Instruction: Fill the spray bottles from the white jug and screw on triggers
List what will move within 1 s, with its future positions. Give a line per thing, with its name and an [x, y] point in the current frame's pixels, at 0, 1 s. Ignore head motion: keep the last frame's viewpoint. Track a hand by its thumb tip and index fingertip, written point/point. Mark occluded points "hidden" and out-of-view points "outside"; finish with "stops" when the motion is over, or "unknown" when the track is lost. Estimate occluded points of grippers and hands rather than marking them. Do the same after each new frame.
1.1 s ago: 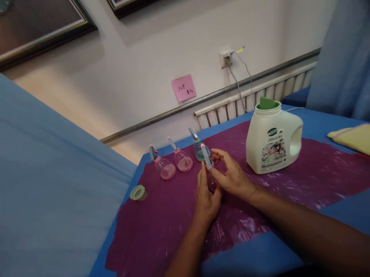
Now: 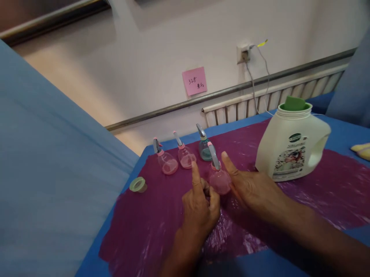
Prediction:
left hand: [209, 190]/[193, 164] [211, 188]/[207, 174]
right hand: [233, 185]/[225, 156] [235, 173]/[223, 155]

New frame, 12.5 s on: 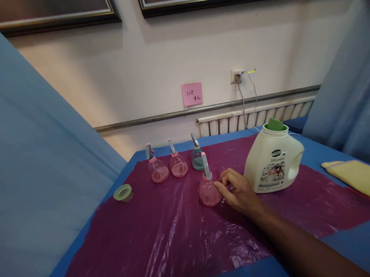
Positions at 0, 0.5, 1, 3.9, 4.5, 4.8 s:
grey and pink spray trigger with tube: [206, 166] [206, 167] [203, 165] [219, 172] stops
right hand: [216, 182]/[225, 189] [213, 186]/[212, 179] [211, 187]/[210, 170] [214, 184]/[221, 160] [214, 183]/[214, 171] [213, 182]/[215, 168]

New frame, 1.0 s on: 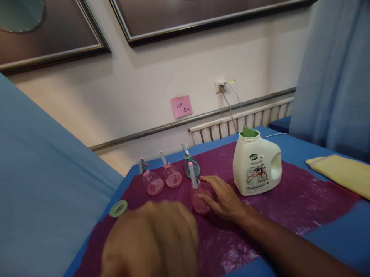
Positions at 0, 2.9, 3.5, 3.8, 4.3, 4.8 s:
translucent pink spray bottle: [200, 200] [207, 199] [207, 199] [205, 200] stops
grey and pink spray trigger with tube: [193, 175] [206, 183] [204, 184] stops
right hand: [201, 196]/[199, 180] [204, 194]/[209, 169] [204, 193]/[203, 180] [202, 192]/[203, 178] [204, 193]/[204, 181] [203, 193]/[201, 181]

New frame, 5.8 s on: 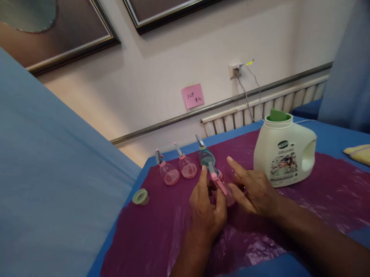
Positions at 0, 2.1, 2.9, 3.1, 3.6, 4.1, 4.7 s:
translucent pink spray bottle: [224, 192] [232, 190] [226, 186] stops
grey and pink spray trigger with tube: [213, 172] [161, 251] [152, 247] stops
white jug with green spout: [283, 153] [283, 153] [283, 153] [283, 153] [275, 150] [307, 141] [273, 151]
left hand: [219, 190]/[205, 168] [242, 200]/[224, 174] [231, 188]/[219, 173] [232, 193]/[216, 172] [234, 192]/[217, 170] [236, 196]/[221, 170] [235, 198]/[216, 172]
right hand: [230, 185]/[227, 160] [164, 232]/[160, 236] [236, 182]/[227, 171] [323, 136]/[337, 118] [293, 144]/[294, 146] [330, 130]/[330, 133] [286, 137]/[289, 140]

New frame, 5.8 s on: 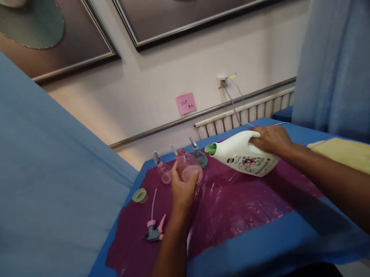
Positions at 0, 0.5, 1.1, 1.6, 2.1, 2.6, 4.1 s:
translucent pink spray bottle: [189, 168] [186, 181] [190, 183] [190, 183] [190, 181] [192, 181] [194, 178]
left hand: [194, 170]/[178, 160] [192, 186]/[179, 171] [194, 192]/[183, 172] [193, 192]/[187, 171] [191, 191]/[187, 168] [192, 192]/[190, 171] [189, 191]/[193, 174]
right hand: [249, 136]/[251, 133] [245, 140]/[247, 140] [245, 142]/[247, 142] [247, 140]/[248, 140] [244, 141]/[245, 141] [243, 141]/[246, 141] [242, 144]/[246, 142]

